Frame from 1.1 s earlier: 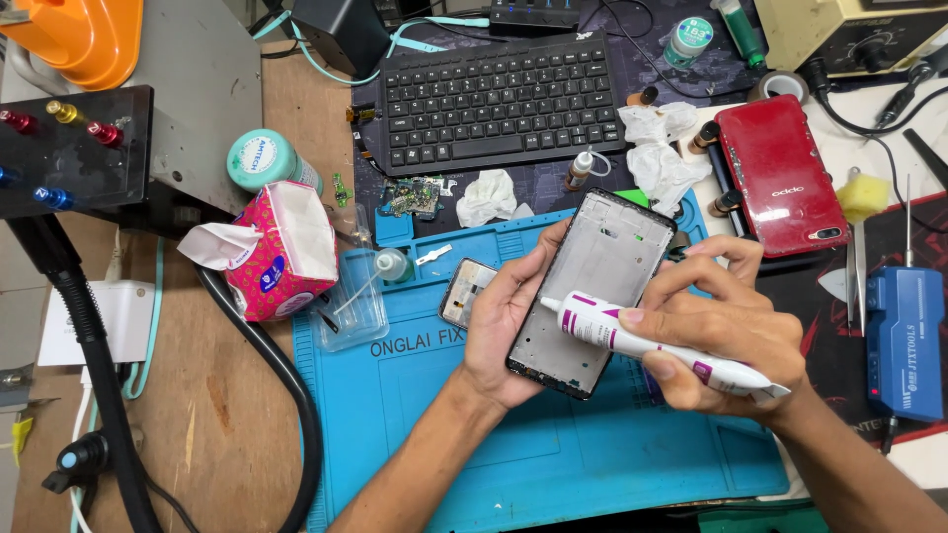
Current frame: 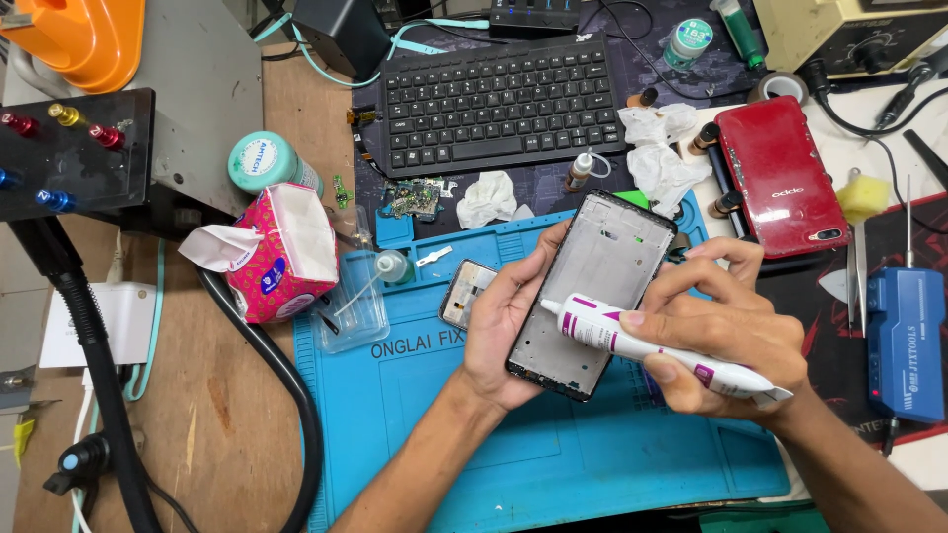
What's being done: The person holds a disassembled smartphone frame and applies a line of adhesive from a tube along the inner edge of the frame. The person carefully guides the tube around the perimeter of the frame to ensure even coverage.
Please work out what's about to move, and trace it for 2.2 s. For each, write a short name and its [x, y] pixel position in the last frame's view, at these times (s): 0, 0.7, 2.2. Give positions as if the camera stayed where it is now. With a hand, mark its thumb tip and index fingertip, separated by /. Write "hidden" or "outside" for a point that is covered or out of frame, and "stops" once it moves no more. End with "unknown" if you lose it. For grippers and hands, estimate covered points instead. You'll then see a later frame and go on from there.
white and purple adhesive tube: [664, 349] [674, 342] [684, 335]
right hand: [646, 346]/[628, 320] [656, 337]/[634, 313] [664, 331]/[647, 301]

